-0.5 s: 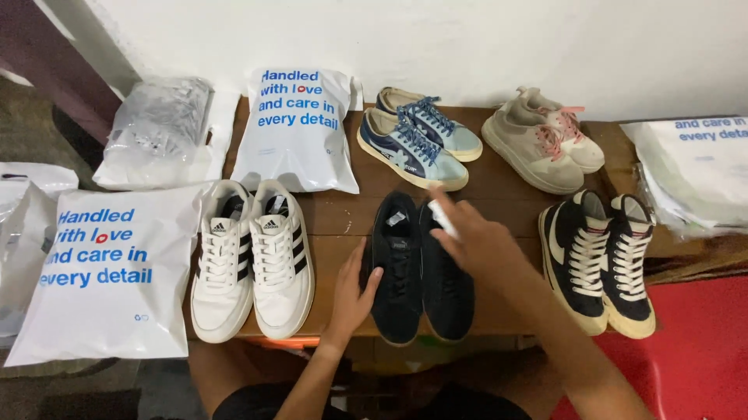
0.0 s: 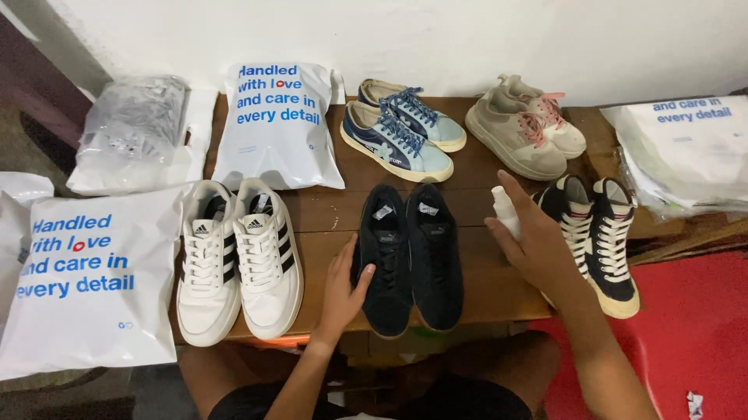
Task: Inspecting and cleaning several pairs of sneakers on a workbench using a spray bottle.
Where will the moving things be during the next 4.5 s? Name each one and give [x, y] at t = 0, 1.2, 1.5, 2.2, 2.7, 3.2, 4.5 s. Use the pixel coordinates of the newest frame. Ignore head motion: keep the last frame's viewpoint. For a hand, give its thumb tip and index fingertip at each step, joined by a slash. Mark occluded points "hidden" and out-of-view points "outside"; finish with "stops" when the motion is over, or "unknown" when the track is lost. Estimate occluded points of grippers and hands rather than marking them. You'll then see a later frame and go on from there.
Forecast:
small white spray bottle: [506, 212] [357, 268] [192, 158] [176, 68] [299, 35] [452, 71] [452, 82]
left hand: [370, 265]/[356, 233] [365, 286]/[346, 233] [224, 176]/[206, 161] [198, 86]/[178, 88] [317, 62]/[301, 38] [447, 84]/[449, 61] [344, 62]/[348, 64]
right hand: [487, 220]/[498, 170] [375, 286]/[392, 232] [479, 261]/[497, 232] [476, 268]/[490, 249] [473, 269]/[489, 253] [464, 267]/[481, 250] [466, 276]/[483, 257]

